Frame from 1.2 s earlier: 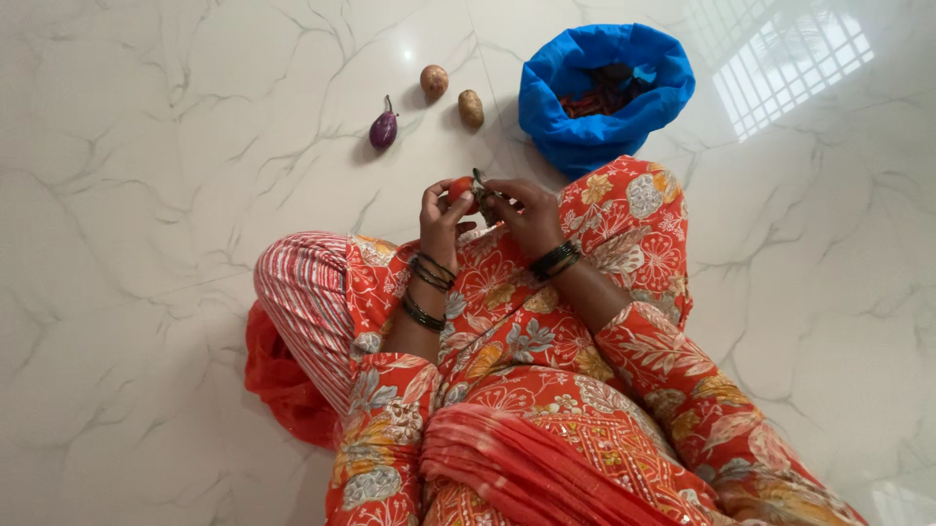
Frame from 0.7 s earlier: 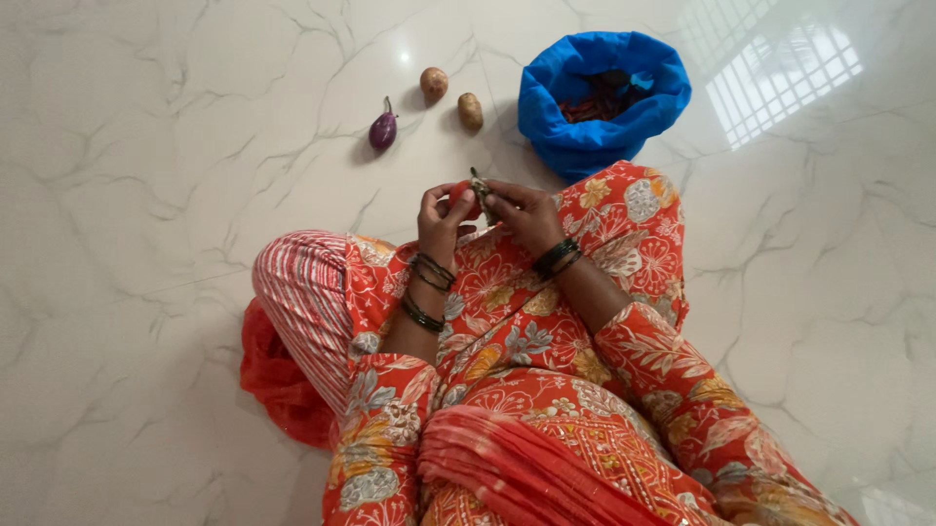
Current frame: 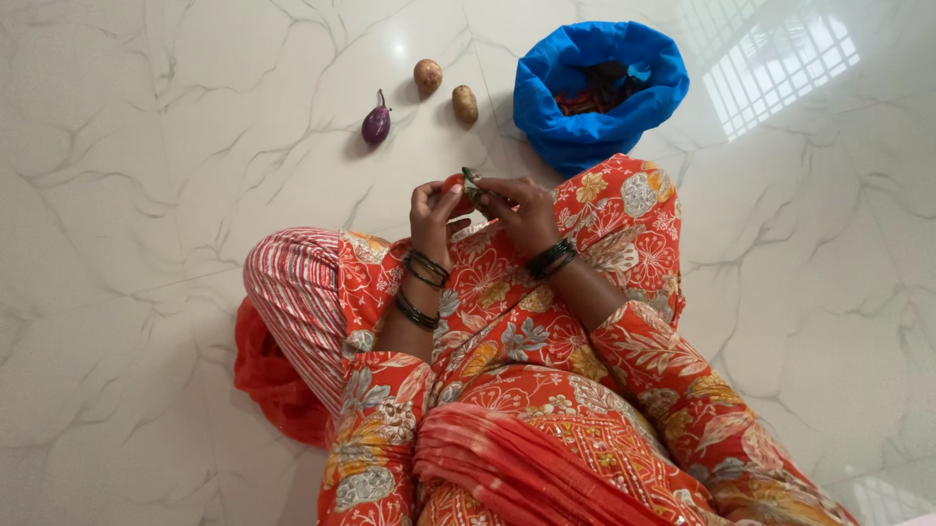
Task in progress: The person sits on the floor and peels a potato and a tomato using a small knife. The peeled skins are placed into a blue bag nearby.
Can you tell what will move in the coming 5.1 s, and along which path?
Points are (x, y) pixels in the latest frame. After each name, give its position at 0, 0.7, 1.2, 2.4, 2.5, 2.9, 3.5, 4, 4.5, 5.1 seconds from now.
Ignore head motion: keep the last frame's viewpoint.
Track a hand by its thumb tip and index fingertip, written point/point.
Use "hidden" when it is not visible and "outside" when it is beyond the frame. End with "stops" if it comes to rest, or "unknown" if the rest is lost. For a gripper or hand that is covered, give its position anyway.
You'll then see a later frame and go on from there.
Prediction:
red tomato: (456, 193) (458, 197) (459, 188) (478, 204) (477, 203) (454, 194) (453, 196) (455, 189) (465, 193) (476, 205)
left hand: (455, 189)/(445, 185) (459, 188)/(455, 186) (454, 182)/(451, 170) (474, 198)/(476, 186) (472, 197)/(471, 186) (444, 185)/(447, 178) (447, 190)/(446, 170) (449, 192)/(443, 169) (458, 195)/(451, 171) (470, 194)/(469, 175)

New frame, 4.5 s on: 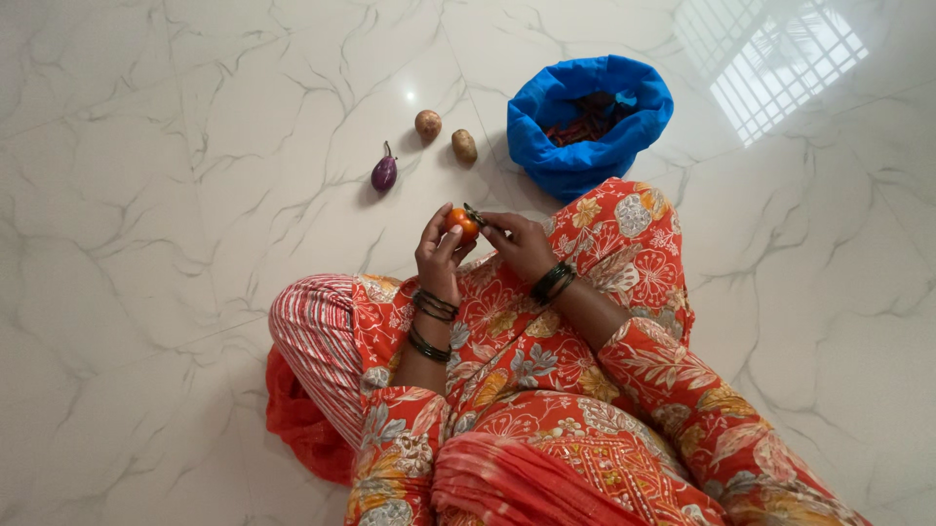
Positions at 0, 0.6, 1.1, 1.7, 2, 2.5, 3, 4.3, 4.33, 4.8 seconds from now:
left hand: (455, 228)/(448, 205) (467, 225)/(466, 207) (450, 223)/(464, 220) (443, 222)/(443, 214) (465, 224)/(467, 214) (457, 225)/(456, 210) stops

